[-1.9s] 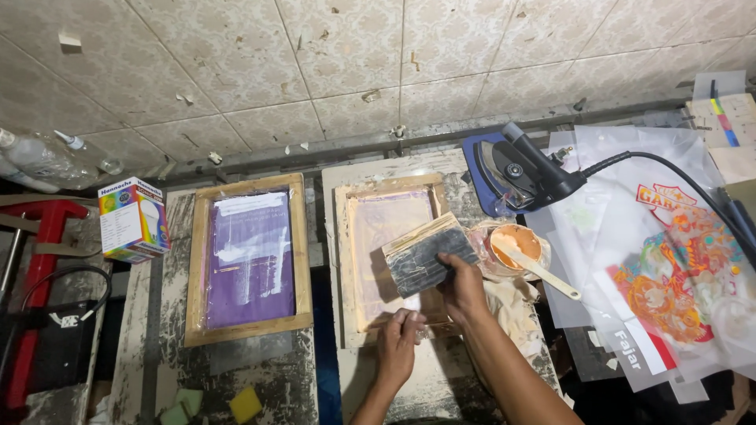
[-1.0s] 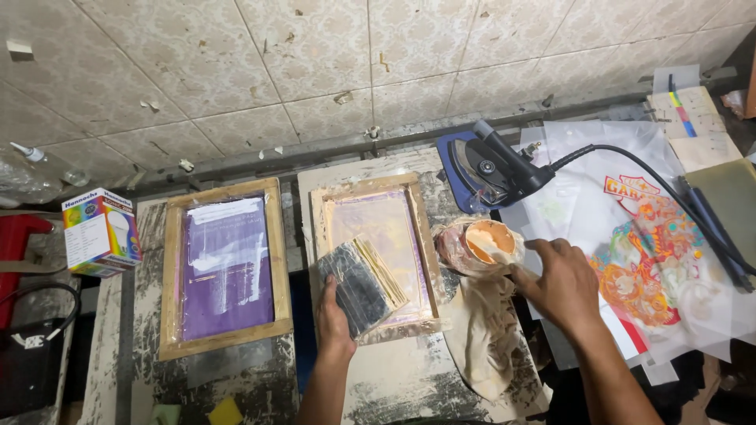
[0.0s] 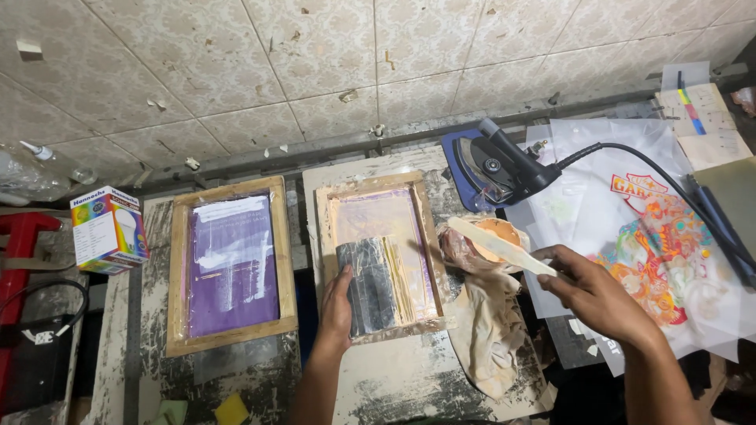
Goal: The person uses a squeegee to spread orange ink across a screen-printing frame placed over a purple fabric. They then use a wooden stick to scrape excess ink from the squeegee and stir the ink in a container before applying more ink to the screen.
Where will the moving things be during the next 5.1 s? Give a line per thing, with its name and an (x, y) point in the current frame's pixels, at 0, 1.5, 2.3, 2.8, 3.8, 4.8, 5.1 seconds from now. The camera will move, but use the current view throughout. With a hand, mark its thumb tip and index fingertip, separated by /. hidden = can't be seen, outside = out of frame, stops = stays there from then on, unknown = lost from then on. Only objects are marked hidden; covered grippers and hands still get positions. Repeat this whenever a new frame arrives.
black squeegee with inky blade: (376, 283) (373, 291) (371, 290) (369, 288) (360, 279) (334, 283) (335, 280)
flat wooden stirring stick: (502, 247) (449, 245) (451, 270) (452, 286) (447, 316) (398, 251) (394, 253)
left hand: (345, 271)/(348, 264) (349, 268)/(350, 264) (347, 267)/(347, 261) (346, 265)/(347, 259) (332, 259)/(336, 251) (302, 272)/(302, 263) (302, 270)/(303, 263)
right hand: (540, 279)/(528, 270) (490, 254)/(482, 248) (489, 275)/(475, 269) (492, 292)/(480, 286) (491, 320)/(477, 310) (420, 280)/(410, 259) (414, 284)/(402, 266)

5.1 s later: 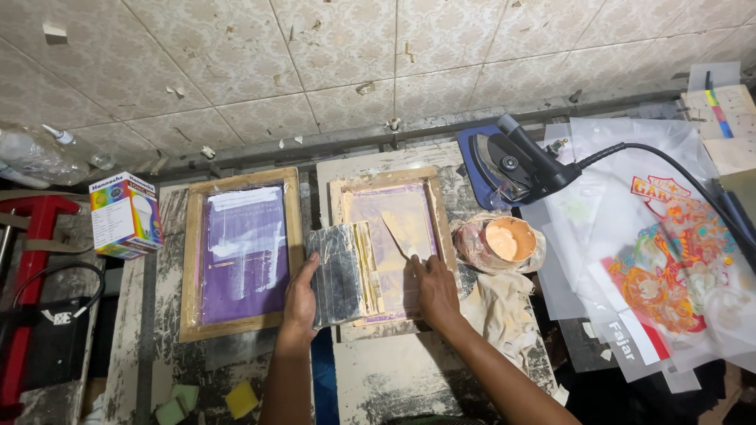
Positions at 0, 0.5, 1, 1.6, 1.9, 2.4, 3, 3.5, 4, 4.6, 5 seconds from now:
black squeegee with inky blade: (345, 273) (343, 272) (342, 270) (342, 271) (342, 271) (348, 271) (362, 275) (363, 275) (360, 270) (358, 267) (345, 263)
flat wooden stirring stick: (405, 248) (396, 260) (413, 287) (415, 246) (415, 249) (446, 263) (444, 245) (441, 249) (444, 274) (446, 299) (453, 303)
left hand: (313, 261)/(314, 254) (309, 259)/(312, 254) (307, 258)/(313, 257) (307, 257)/(312, 255) (306, 259)/(311, 257) (311, 257)/(317, 256) (339, 254)/(339, 247) (335, 254)/(340, 248) (328, 250)/(334, 248) (326, 248)/(328, 242) (312, 243)/(312, 238)
right hand: (424, 280)/(412, 261) (412, 284)/(403, 278) (444, 314)/(432, 297) (426, 285)/(419, 265) (431, 284)/(424, 269) (475, 306)/(456, 290) (486, 257)/(480, 249) (483, 262)/(475, 258) (485, 284)/(476, 281) (491, 306)/(481, 302) (496, 309)/(482, 308)

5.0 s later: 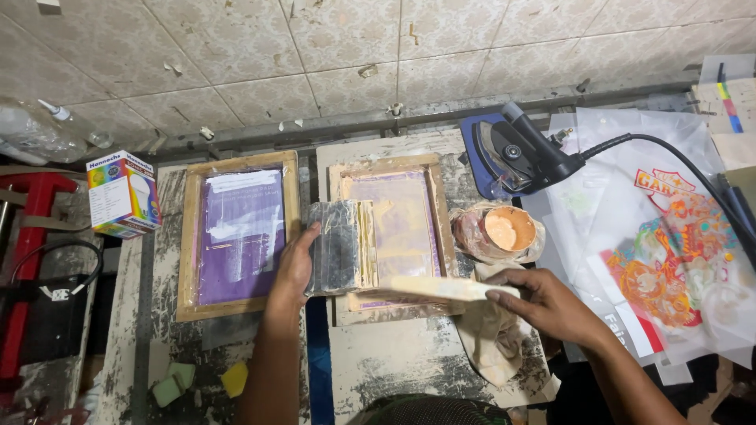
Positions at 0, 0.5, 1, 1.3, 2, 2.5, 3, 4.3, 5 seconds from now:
black squeegee with inky blade: (343, 247) (337, 253) (339, 250) (345, 246) (376, 264) (380, 267) (380, 267) (367, 259) (354, 261)
flat wooden stirring stick: (449, 289) (423, 235) (416, 238) (427, 258) (482, 242) (469, 222) (468, 223) (467, 291) (476, 217)
left hand: (309, 226)/(310, 221) (307, 237)/(309, 231) (307, 235)/(310, 230) (325, 244)/(317, 229) (322, 288)/(363, 269) (321, 281)/(367, 273) (324, 278)/(368, 276) (308, 266)/(355, 263) (308, 285)/(340, 261)
right hand: (493, 296)/(479, 295) (440, 267)/(434, 243) (430, 273)/(423, 254) (451, 294)/(441, 272) (530, 266)/(522, 266) (513, 237)/(504, 240) (514, 239)/(502, 241) (519, 296)/(503, 292) (514, 241)/(504, 231)

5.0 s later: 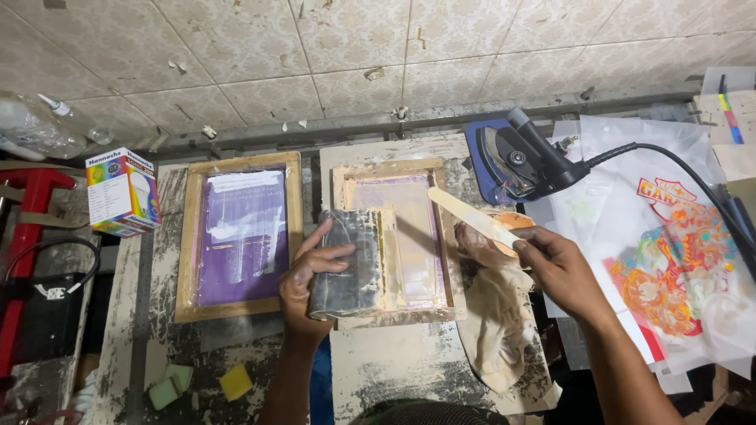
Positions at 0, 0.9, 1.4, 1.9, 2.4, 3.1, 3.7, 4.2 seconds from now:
black squeegee with inky blade: (357, 262) (314, 246) (319, 240) (352, 269) (383, 307) (393, 302) stops
flat wooden stirring stick: (480, 221) (388, 239) (483, 253) (544, 247) (537, 248) (528, 241) (538, 247) (539, 249)
left hand: (311, 286)/(343, 262) (286, 257)/(299, 256) (327, 251)/(313, 239) (348, 274)/(343, 262) (383, 310)/(375, 308) (419, 349)/(410, 362) (505, 266)/(489, 198) (500, 263)/(491, 199)
right hand: (517, 245)/(507, 234) (413, 273)/(400, 257) (520, 288)/(509, 268) (571, 276)/(566, 260) (562, 270)/(558, 257) (556, 264)/(553, 253) (549, 271)/(546, 257) (554, 272)/(550, 262)

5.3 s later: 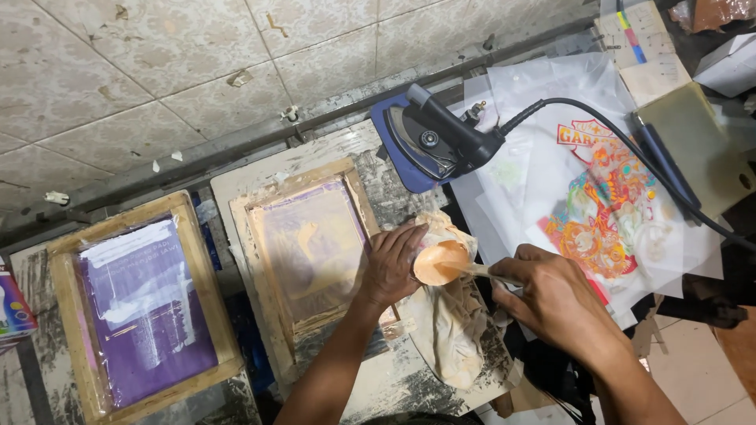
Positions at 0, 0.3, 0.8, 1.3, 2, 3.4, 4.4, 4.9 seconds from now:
flat wooden stirring stick: (476, 270) (476, 271) (478, 273) (472, 264) (469, 267) (454, 278) (449, 286) (451, 287)
left hand: (417, 268)/(425, 227) (434, 270)/(430, 224) (431, 270)/(434, 224) (428, 269)/(434, 223) (427, 265)/(434, 220) (432, 276)/(421, 220) (426, 279)/(427, 221) (437, 281)/(425, 220)
right hand: (493, 287)/(491, 277) (487, 287)/(487, 279) (481, 287)/(486, 282) (472, 272)/(473, 266) (466, 278)/(466, 268) (465, 305)/(467, 287) (467, 315)/(466, 304) (464, 314)/(467, 303)

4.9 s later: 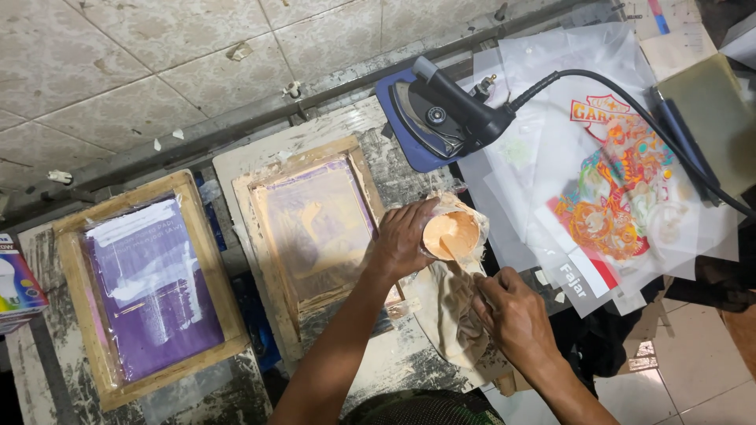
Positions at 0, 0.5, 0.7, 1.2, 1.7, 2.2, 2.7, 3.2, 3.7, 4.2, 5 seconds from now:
flat wooden stirring stick: (461, 267) (465, 250) (464, 246) (455, 239) (452, 238) (450, 238) (451, 239) (457, 240) (450, 235) (453, 240) (456, 246)
cup of orange ink: (449, 235) (449, 230) (445, 227) (438, 223) stops
left hand: (446, 261)/(435, 200) (440, 259)/(432, 199) (438, 258)/(430, 199) (437, 252)/(423, 196) (437, 255)/(417, 194) stops
right hand: (474, 294)/(477, 283) (472, 286)/(476, 272) (472, 281)/(475, 266) (461, 269)/(460, 261) (457, 275)/(458, 263) (460, 280)/(465, 266) (464, 289)/(470, 273) (467, 270)/(465, 260) (459, 269)/(459, 258) (464, 280)/(462, 268) (471, 293)/(474, 280)

